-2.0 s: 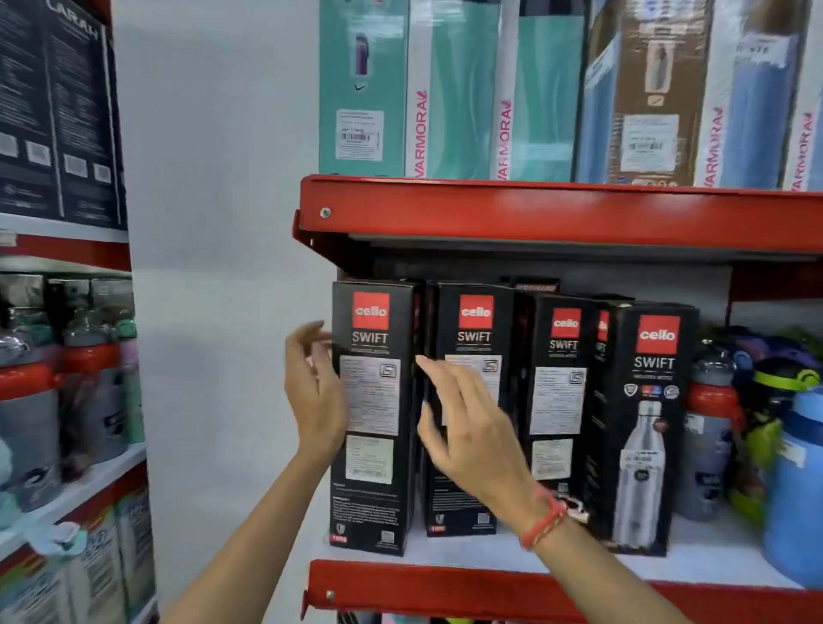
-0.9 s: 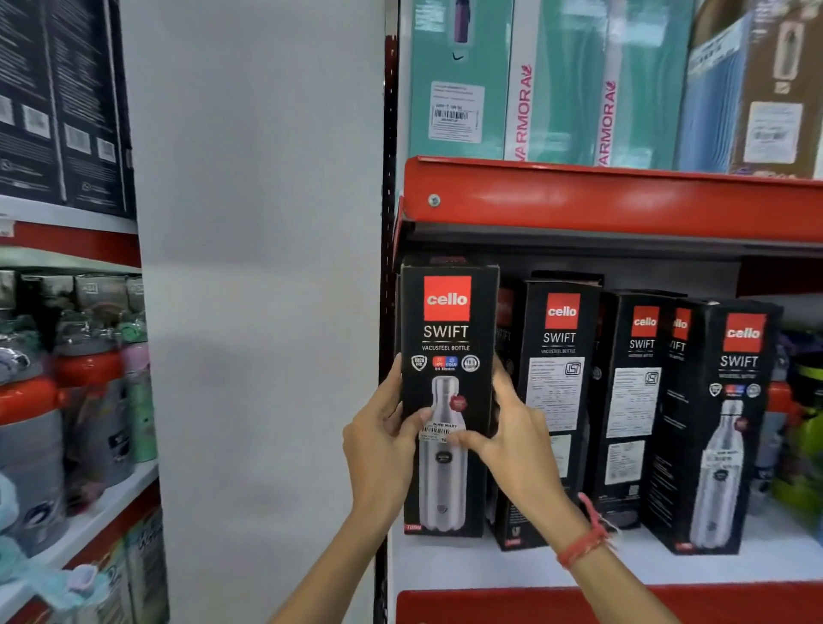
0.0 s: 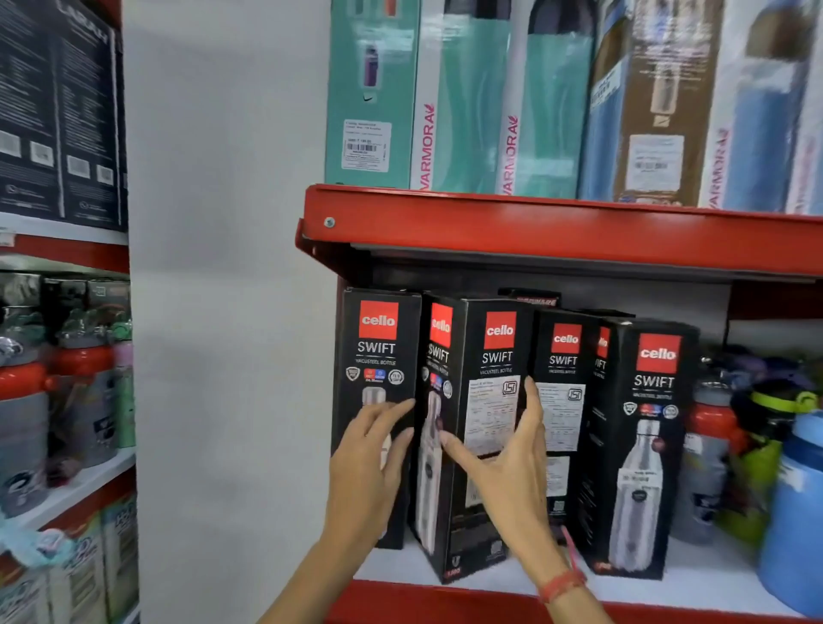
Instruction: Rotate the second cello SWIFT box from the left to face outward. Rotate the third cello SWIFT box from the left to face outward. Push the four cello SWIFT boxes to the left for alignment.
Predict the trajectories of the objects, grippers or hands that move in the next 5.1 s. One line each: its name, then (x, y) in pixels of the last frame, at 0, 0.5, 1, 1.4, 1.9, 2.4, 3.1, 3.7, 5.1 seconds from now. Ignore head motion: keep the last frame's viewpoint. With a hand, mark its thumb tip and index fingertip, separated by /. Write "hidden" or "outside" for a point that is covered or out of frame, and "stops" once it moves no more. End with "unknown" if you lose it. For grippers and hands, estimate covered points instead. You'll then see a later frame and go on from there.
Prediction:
shorter black cello SWIFT box: (561, 422) (561, 422) (561, 422) (561, 422) (551, 429) (579, 440) (550, 426) stops
left hand: (410, 431)/(413, 397) (486, 458)/(435, 368) (461, 441)/(424, 377) (434, 476)/(416, 397) (468, 468)/(461, 413) (583, 483)/(545, 408) (534, 454)/(502, 390) (358, 426)/(364, 405) (300, 486)/(335, 467)
right hand: (439, 435)/(526, 375) (499, 436)/(519, 352) (495, 420)/(514, 350) (512, 443)/(572, 402) (514, 448)/(588, 395) (609, 483)/(643, 378) (572, 442)/(599, 373) (450, 435)/(438, 420) (471, 491)/(459, 472)

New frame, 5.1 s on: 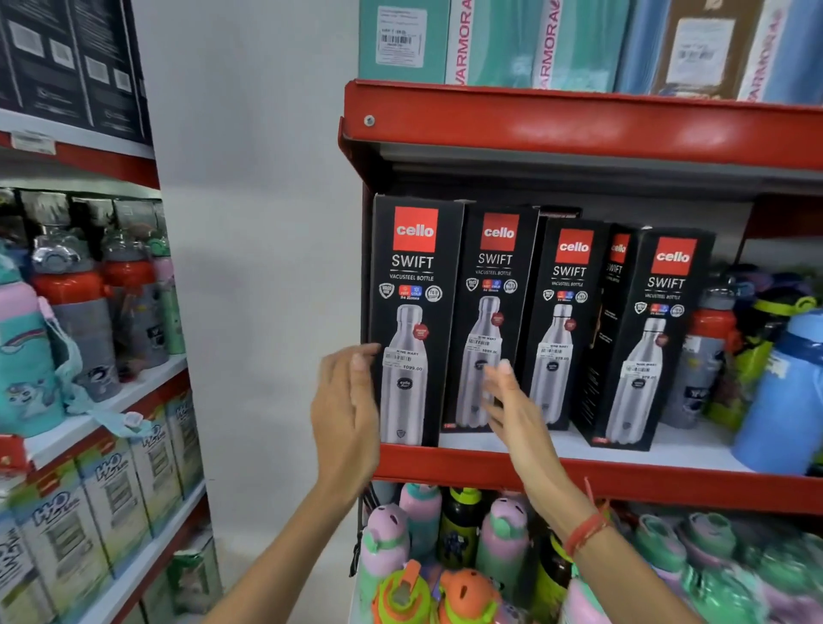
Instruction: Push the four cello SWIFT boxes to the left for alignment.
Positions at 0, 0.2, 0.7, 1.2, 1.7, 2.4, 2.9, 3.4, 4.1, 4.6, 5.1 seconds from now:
tall black cello SWIFT box: (489, 319) (489, 319) (495, 321) (504, 326) stops
shorter black cello SWIFT box: (562, 325) (562, 325) (562, 325) (562, 325) (562, 325) (562, 325) (571, 334) (592, 342) stops
left hand: (356, 358)/(381, 349) (494, 383)/(494, 366) (485, 377)/(453, 371) (458, 410)/(442, 397) (451, 405)/(442, 399) (590, 374)/(527, 373) (536, 381)/(517, 388) (561, 408)/(530, 407) (693, 397)/(619, 392) (704, 412)/(639, 399) (691, 405)/(621, 398)
right hand: (499, 364)/(483, 360) (542, 358)/(520, 363) (547, 360)/(518, 377) (574, 390)/(529, 405) (572, 387)/(526, 402) (605, 370)/(572, 379) (633, 376)/(587, 389) (663, 404)/(613, 412) (723, 380)/(673, 384) (753, 401)/(684, 397) (697, 371)/(658, 383)

